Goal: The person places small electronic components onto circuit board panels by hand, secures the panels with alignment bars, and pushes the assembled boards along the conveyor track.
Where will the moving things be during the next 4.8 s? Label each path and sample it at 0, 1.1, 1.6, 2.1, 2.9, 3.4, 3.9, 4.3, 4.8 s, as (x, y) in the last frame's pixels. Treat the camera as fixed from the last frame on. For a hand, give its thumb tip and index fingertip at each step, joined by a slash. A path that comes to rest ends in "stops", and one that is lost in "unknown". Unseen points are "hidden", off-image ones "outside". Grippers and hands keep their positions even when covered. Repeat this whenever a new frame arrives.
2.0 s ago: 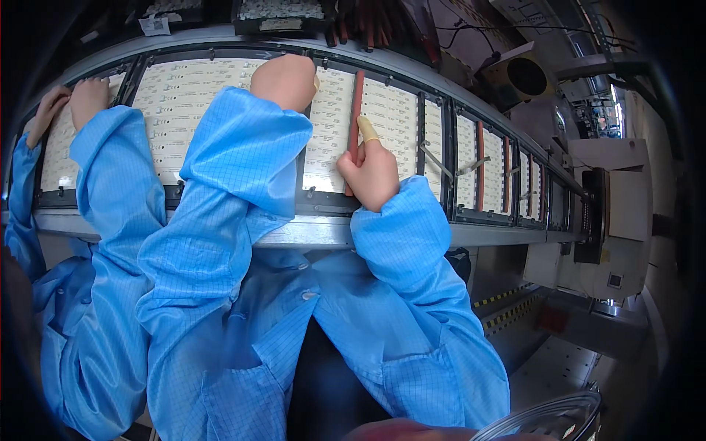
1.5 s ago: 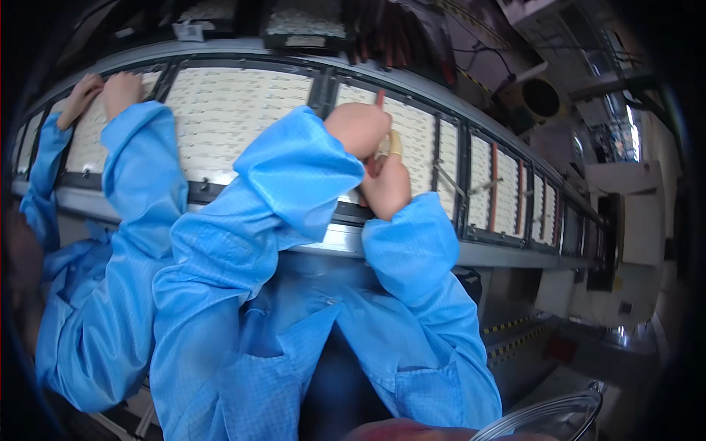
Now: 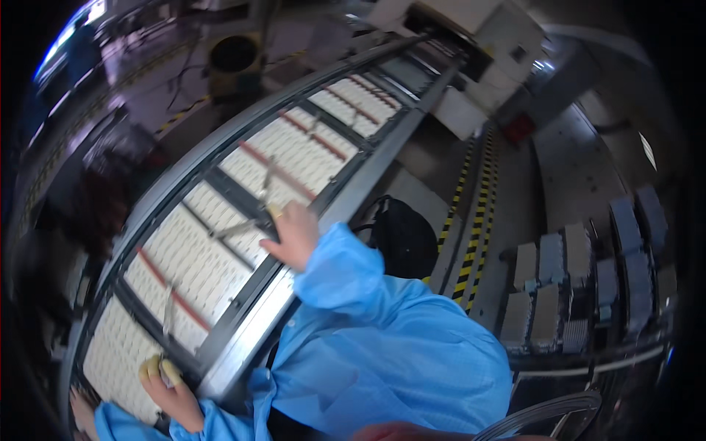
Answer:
white circuit board panel in black carrier: (188, 270) (196, 260) (219, 232) (147, 316) (159, 290) (132, 328) hidden hidden hidden
white circuit board panel in black carrier: (124, 358) (124, 358) (124, 358) (124, 358) (124, 358) (124, 358) (106, 421) (115, 397) (117, 395)
left hand: (163, 367)/(155, 359) (157, 419)/(148, 411) unknown
right hand: (264, 241)/(276, 216) (280, 209)/(296, 197) (293, 201)/(320, 174) (202, 320)/(201, 290) (209, 293)/(205, 272) (171, 310)/(166, 293) (136, 421)/(110, 404) (143, 407)/(116, 391) (61, 358)/(55, 342)

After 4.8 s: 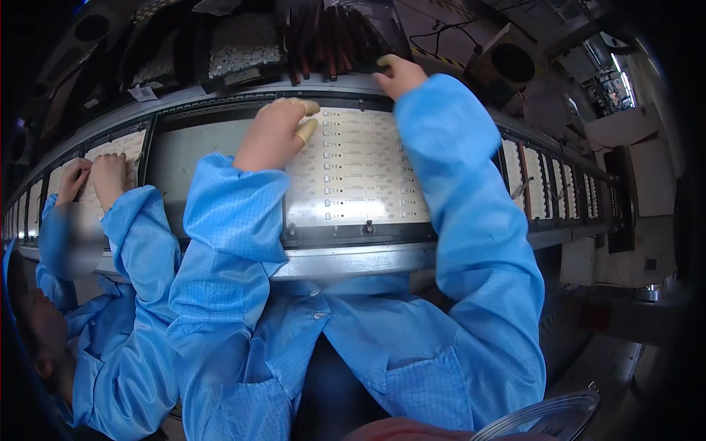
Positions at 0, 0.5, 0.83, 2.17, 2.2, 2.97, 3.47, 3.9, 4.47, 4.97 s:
red alignment bar: hidden hidden (394, 60) (303, 118) (306, 117) (293, 122) (277, 125) (295, 124) (346, 131) (421, 151)
left hand: (311, 123)/(313, 109) (314, 133)/(317, 123) (322, 110)/(333, 109) (310, 102)/(328, 108) (312, 101)/(330, 107) (295, 107)/(312, 112) (286, 111)/(303, 115) (306, 118)/(317, 127) (369, 138)/(371, 147) (394, 149)/(396, 133)
right hand: (374, 75)/(380, 62) (358, 50)/(365, 51) (410, 96)/(413, 58) unknown

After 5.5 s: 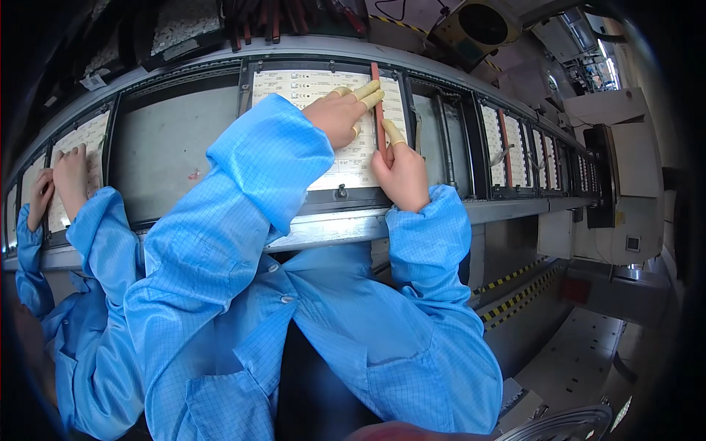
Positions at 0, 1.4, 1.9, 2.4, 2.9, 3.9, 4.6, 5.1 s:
red alignment bar: (378, 116) (378, 124) hidden hidden hidden (360, 111) stops
red alignment bar: hidden hidden hidden hidden hidden (273, 95) (309, 105) (321, 114)
left hand: (344, 122)/(378, 90) (344, 124)/(379, 100) (280, 88)/(294, 60) (262, 90)/(261, 87) (259, 93)/(259, 91) (243, 76)/(250, 89) (258, 85)/(260, 93) (258, 93)/(257, 94)
right hand: (377, 154)/(385, 122) (374, 126)/(384, 130) (301, 145)/(275, 104) (315, 5)/outside (312, 18)/(324, 2) (203, 202)/(167, 138) (310, 141)/(320, 93) (316, 145)/(325, 110)

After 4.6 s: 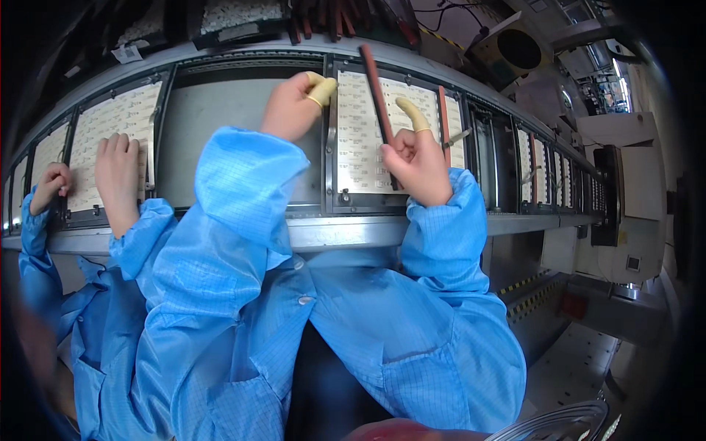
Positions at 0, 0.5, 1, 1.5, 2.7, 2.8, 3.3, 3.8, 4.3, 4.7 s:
white circuit board panel in black carrier: (399, 138) (399, 138) (399, 138) (399, 138) (482, 149) (482, 150) (472, 148) (488, 151) hidden hidden
red alignment bar: (381, 112) (384, 121) (381, 124) (376, 127) (462, 143) (462, 143) (462, 143) hidden hidden hidden
left hand: (335, 85)/(334, 93) (327, 91)/(323, 92) (350, 86)/(334, 86) (378, 119)/(368, 111) (305, 107)/(303, 106) (304, 107)/(302, 106) (249, 112)/(249, 109) (232, 157)/(232, 152) (232, 149)/(231, 147) (229, 146)/(229, 145)
right hand: (385, 150)/(398, 105) (382, 153)/(392, 120) (377, 152)/(390, 119) (368, 156)/(396, 123) (421, 170)/(448, 152) (422, 170)/(449, 152) (424, 168)/(446, 166) (462, 173)/(480, 187) (400, 100)/(415, 101) (428, 118)/(441, 119)

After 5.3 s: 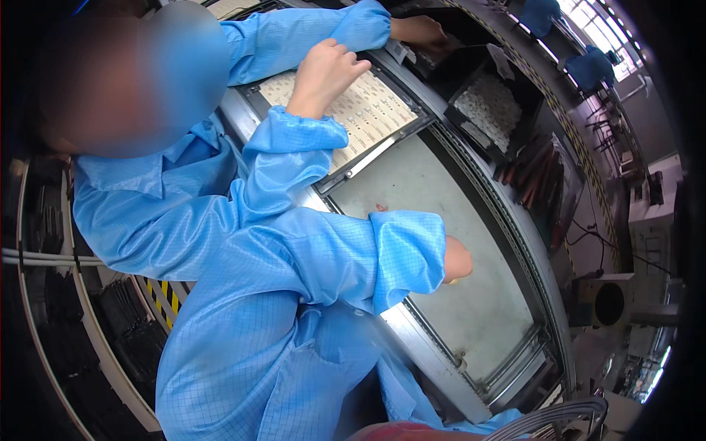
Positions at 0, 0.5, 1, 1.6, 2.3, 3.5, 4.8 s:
white circuit board panel in black carrier: (347, 112) (347, 112) (347, 112) (346, 114) (359, 129) (349, 113) (349, 113)
left hand: (449, 278)/(448, 274) (446, 275)/(446, 271) (444, 315)/(445, 313) (342, 271)/(353, 259) (269, 113)/(276, 104) (390, 26)/(400, 22) (408, 40)/(415, 39)
right hand: (531, 388)/(536, 394) (526, 404)/(531, 410) (541, 368)/(553, 360) (360, 188)/(347, 167) (367, 198)/(362, 180) (412, 149)/(413, 142) (409, 141)/(411, 134)

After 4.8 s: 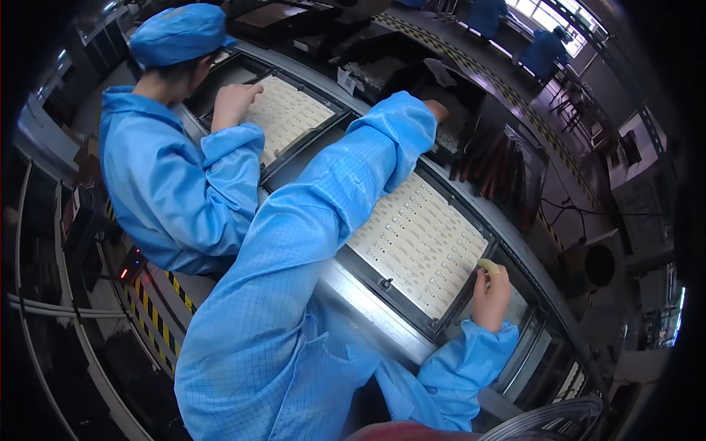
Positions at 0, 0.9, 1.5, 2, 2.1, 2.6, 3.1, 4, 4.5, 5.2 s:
small white component: hidden hidden hidden hidden hidden (429, 246) (427, 300) hidden hidden hidden
left hand: (428, 124)/(432, 119) (405, 246)/(428, 239) (388, 238)/(400, 228) (399, 243)/(409, 235) (399, 241)/(409, 234) (371, 231)/(381, 226) (374, 229)/(383, 225) (354, 223)/(370, 217) (350, 205)/(361, 201) (354, 209)/(364, 204)
right hand: (483, 271)/(482, 264) (431, 292)/(432, 285) (424, 297)/(427, 290) (426, 289)/(428, 282) (429, 276)/(431, 268) (428, 251)/(430, 242) (430, 306)/(431, 298) (408, 306)/(411, 301) (437, 302)/(447, 296) (435, 300)/(446, 292)

